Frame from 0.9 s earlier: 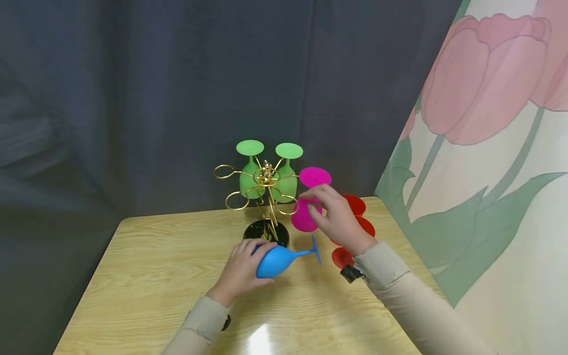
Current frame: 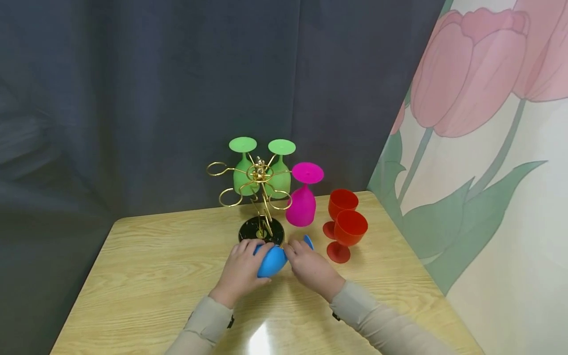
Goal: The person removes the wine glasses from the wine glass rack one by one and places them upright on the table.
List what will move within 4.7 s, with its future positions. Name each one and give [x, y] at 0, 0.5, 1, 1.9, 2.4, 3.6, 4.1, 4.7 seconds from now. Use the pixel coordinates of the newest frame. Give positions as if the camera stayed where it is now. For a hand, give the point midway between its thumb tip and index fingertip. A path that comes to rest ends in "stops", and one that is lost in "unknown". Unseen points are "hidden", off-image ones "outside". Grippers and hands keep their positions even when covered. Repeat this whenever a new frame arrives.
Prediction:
blue plastic wine glass: [280, 257] [279, 260] [285, 262] [301, 257] [321, 258] [353, 261] stops
left hand: [280, 263] [280, 264] [286, 267] [269, 223] [259, 186] [268, 157] stops
right hand: [295, 255] [291, 256] [298, 257] [317, 261] [331, 264] [353, 263] [353, 263] [357, 268]

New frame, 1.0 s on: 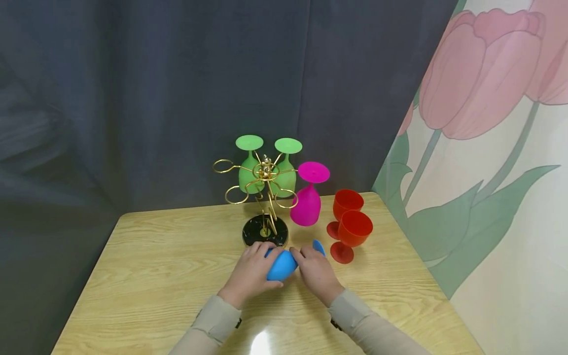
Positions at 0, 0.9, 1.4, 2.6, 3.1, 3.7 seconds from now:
blue plastic wine glass: [289, 261] [305, 256] [325, 258] [357, 262] stops
left hand: [291, 266] [274, 222] [265, 184] [274, 156] stops
right hand: [302, 257] [321, 260] [335, 264] [357, 264] [357, 263] [361, 269]

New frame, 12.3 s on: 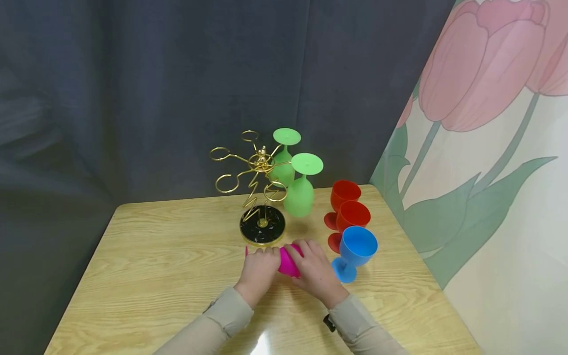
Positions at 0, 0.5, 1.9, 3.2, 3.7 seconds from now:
magenta plastic wine glass: [283, 260] [278, 262] [209, 221] [206, 217] [206, 217]
left hand: [279, 257] [272, 258] [215, 229] [213, 227] [211, 228]
right hand: [293, 262] [286, 265] [298, 239] [294, 168] [274, 155]

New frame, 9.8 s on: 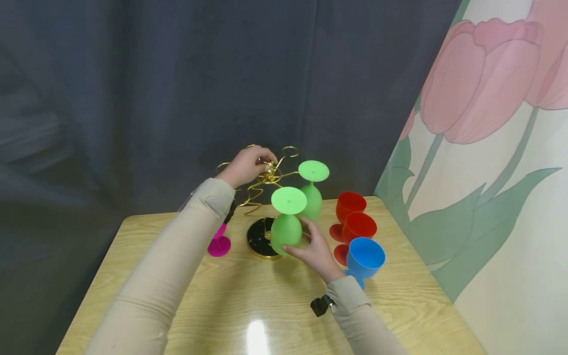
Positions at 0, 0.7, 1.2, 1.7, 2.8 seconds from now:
green plastic wine glass: [287, 226] [285, 222] [278, 222] [275, 230] [293, 257]
right hand: [297, 232] [294, 228] [288, 228] [286, 236] [307, 262]

